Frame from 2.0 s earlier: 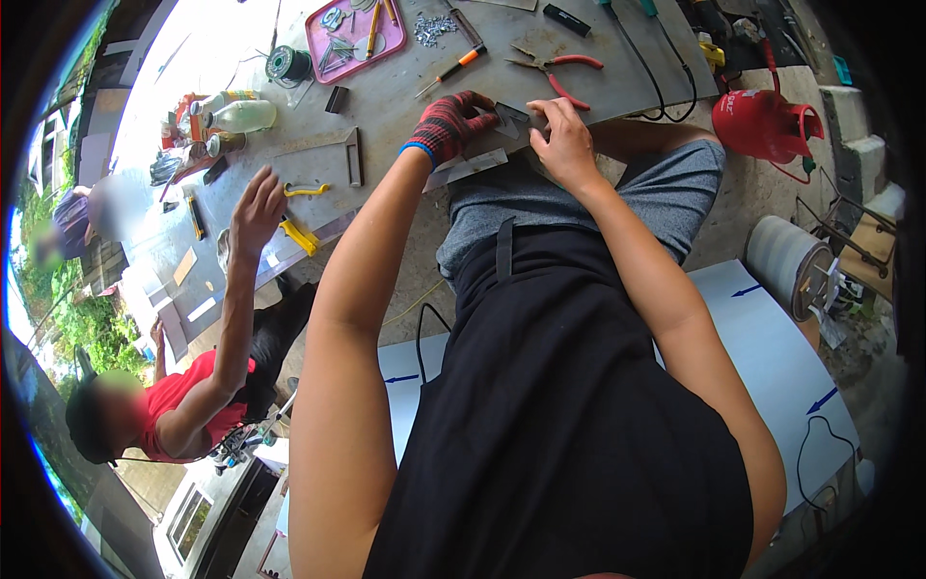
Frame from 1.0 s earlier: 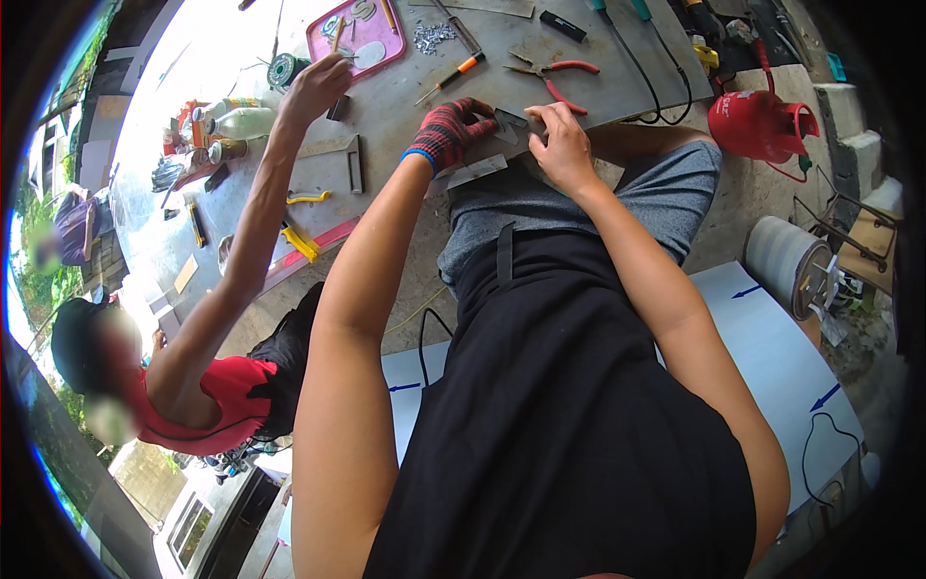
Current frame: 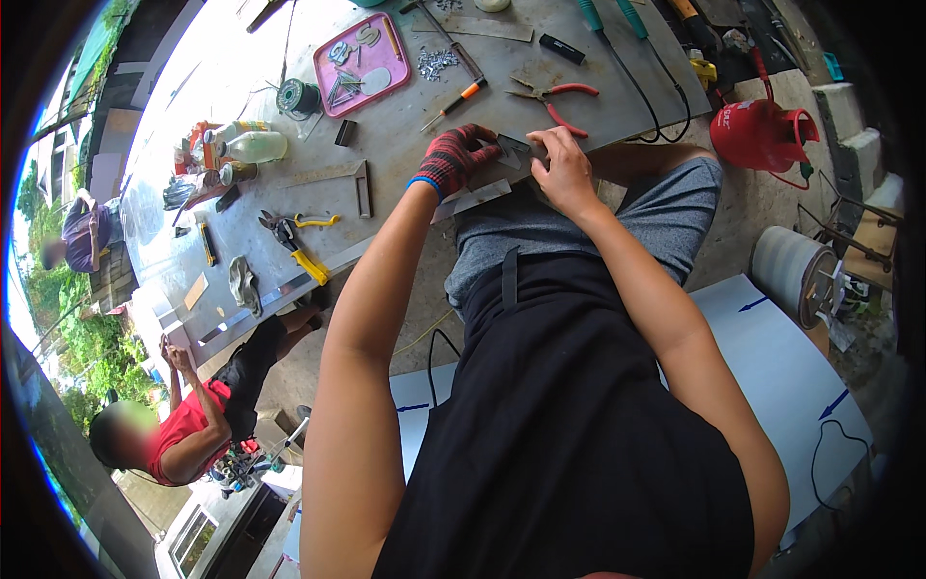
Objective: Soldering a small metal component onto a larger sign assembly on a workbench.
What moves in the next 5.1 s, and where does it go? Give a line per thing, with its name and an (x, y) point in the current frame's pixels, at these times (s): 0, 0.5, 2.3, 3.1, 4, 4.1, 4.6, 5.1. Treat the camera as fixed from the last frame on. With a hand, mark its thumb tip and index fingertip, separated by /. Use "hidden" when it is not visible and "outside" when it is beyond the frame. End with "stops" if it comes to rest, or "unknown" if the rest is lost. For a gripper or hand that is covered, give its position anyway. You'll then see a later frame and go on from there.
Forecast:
left hand: (496, 152)/(491, 140) (496, 152)/(490, 141) (498, 152)/(489, 139) (497, 152)/(489, 139) (483, 137)/(484, 134) (481, 135)/(482, 132) (472, 155)/(469, 140) (490, 171)/(496, 150)

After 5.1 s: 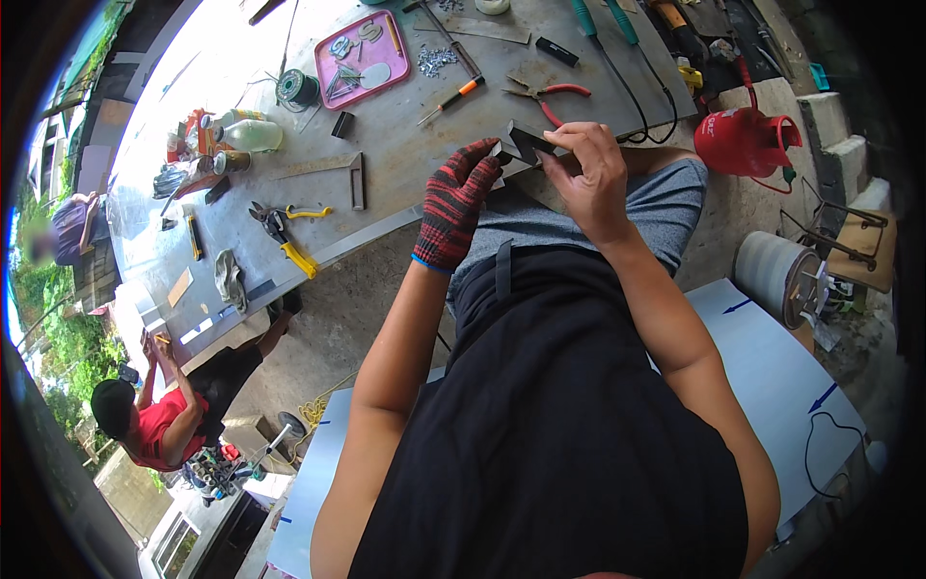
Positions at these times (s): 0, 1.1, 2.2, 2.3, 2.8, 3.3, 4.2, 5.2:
bent sheet-metal letter with strip: (521, 146) (533, 144) (463, 154) (464, 151) (472, 157) (479, 156) (471, 152) (485, 149)
left hand: (489, 160)/(494, 142) (440, 153)/(469, 143) (457, 165)/(448, 153) (460, 162)/(450, 153) (469, 160)/(455, 149) (471, 158)/(458, 146) (462, 99)/(449, 81) (469, 126)/(455, 107)
right hand: (546, 157)/(550, 137) (556, 146)/(561, 130) (469, 147)/(455, 142) (470, 145)/(456, 140) (490, 166)/(487, 146) (499, 176)/(495, 170) (492, 173)/(496, 170) (496, 161)/(500, 155)

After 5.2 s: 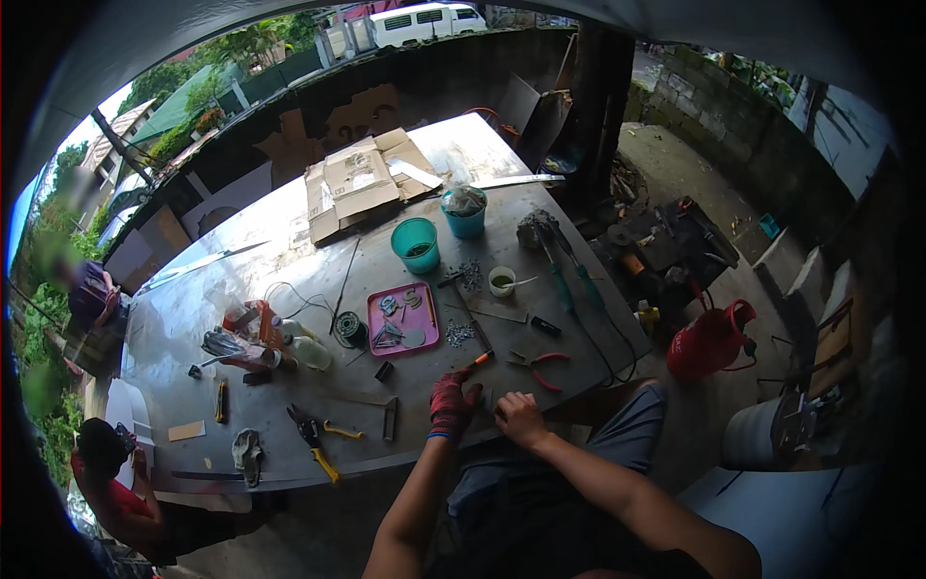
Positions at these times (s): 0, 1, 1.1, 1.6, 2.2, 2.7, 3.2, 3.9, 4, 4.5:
bent sheet-metal letter with strip: (489, 405) (521, 399) (522, 398) (512, 388) (525, 408) (534, 414) (535, 415) (530, 415) (535, 419) (539, 425)
left hand: (478, 387)/(468, 371) (510, 416)/(506, 368) (514, 417)/(510, 374) (505, 393)/(525, 407) (519, 416)/(528, 402) (532, 417)/(546, 399) (554, 429)/(542, 401) (538, 431)/(516, 386) (546, 438)/(525, 388) (552, 449)/(539, 401)
right hand: (497, 415)/(500, 410) (544, 405)/(537, 401) (547, 404)/(538, 397) (565, 382)/(553, 345) (544, 401)/(544, 390) (553, 411)/(553, 400) (550, 429)/(549, 404) (566, 390)/(564, 376) (583, 384)/(571, 377) (574, 419)/(566, 418)

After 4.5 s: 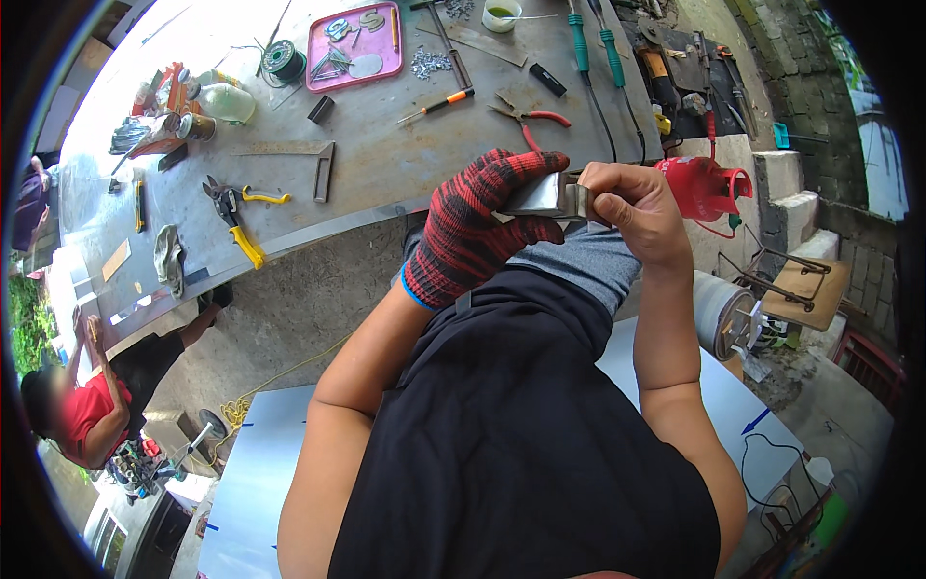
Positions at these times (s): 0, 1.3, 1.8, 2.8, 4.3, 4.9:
bent sheet-metal letter with strip: (553, 198) (459, 155) stops
red-handled long-nose pliers: (525, 119) (525, 119) (525, 119) (520, 116) (437, 186) (436, 185)
left hand: (558, 240)/(557, 160) (426, 177)/(416, 151) (407, 142)/(395, 120) (409, 174)/(399, 159) (431, 209)/(423, 183) (438, 205)/(424, 177)
right hand: (601, 205)/(582, 198) (476, 177)/(477, 172) (478, 174)/(479, 160) (519, 124)/(526, 108) (481, 177)/(477, 163) (484, 174)/(480, 168)

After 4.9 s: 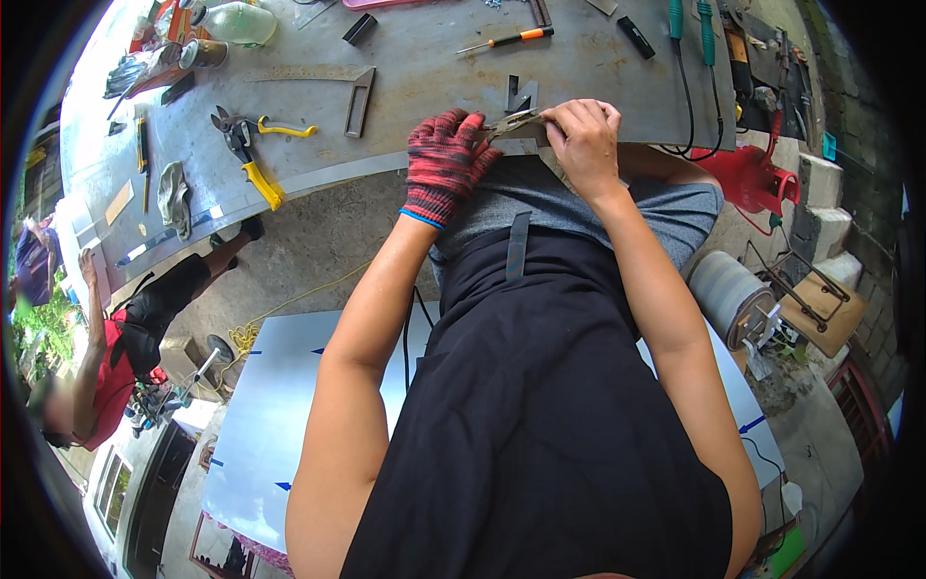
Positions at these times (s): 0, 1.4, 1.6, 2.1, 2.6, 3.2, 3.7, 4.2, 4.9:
red-handled long-nose pliers: (495, 130) (495, 130) (494, 129) (492, 130) (498, 132) (500, 140) (502, 143) (429, 82) (426, 73)
T-handled slotted metal bending tool: (538, 12) (538, 12) (538, 12) (538, 12) (538, 12) (538, 12) (538, 12) (538, 12) outside
left hand: (493, 151)/(480, 118) (491, 151)/(492, 113) (491, 149)/(490, 112) (492, 148)/(487, 114) (499, 150)/(493, 123) (503, 153)/(490, 124) (494, 155)/(499, 133) (407, 80)/(417, 67) (401, 97)/(392, 76)
right hand: (550, 125)/(548, 118) (548, 121)/(546, 113) (541, 118)/(543, 114) (539, 117)/(542, 115) (541, 123)/(543, 116) (551, 131)/(550, 115) (552, 116)/(553, 111) (558, 87)/(561, 78) (517, 6)/(534, 2)

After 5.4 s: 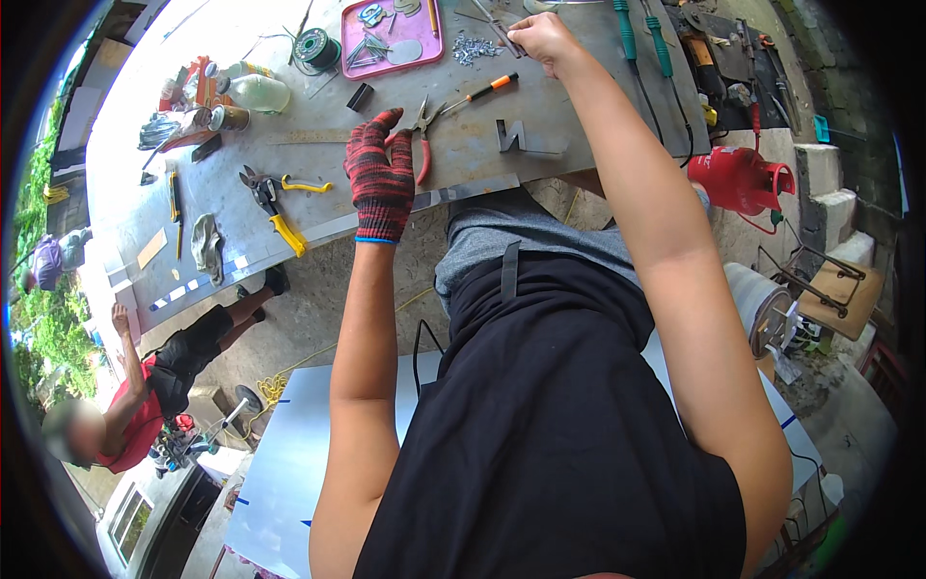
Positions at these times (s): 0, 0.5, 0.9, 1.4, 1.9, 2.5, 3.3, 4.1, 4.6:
T-handled slotted metal bending tool: (495, 26) (462, 176) (455, 174) (455, 170) (449, 161) (433, 149) (439, 152) (467, 167) (467, 161)
left hand: (406, 132)/(395, 112) (476, 184)/(466, 157) (459, 181)/(453, 167) (464, 178)/(464, 160) (468, 177)/(467, 156) (471, 180)/(472, 158) (473, 141)/(465, 121) (454, 143)/(456, 118) (458, 145)/(456, 119)
right hand: (506, 35)/(505, 38) (506, 152)/(491, 138) (547, 150)/(545, 135) (533, 162)/(538, 158) (535, 168)/(539, 161) (519, 151)/(524, 148) (514, 155)/(525, 158) (560, 148)/(541, 136) (539, 149)/(516, 141)

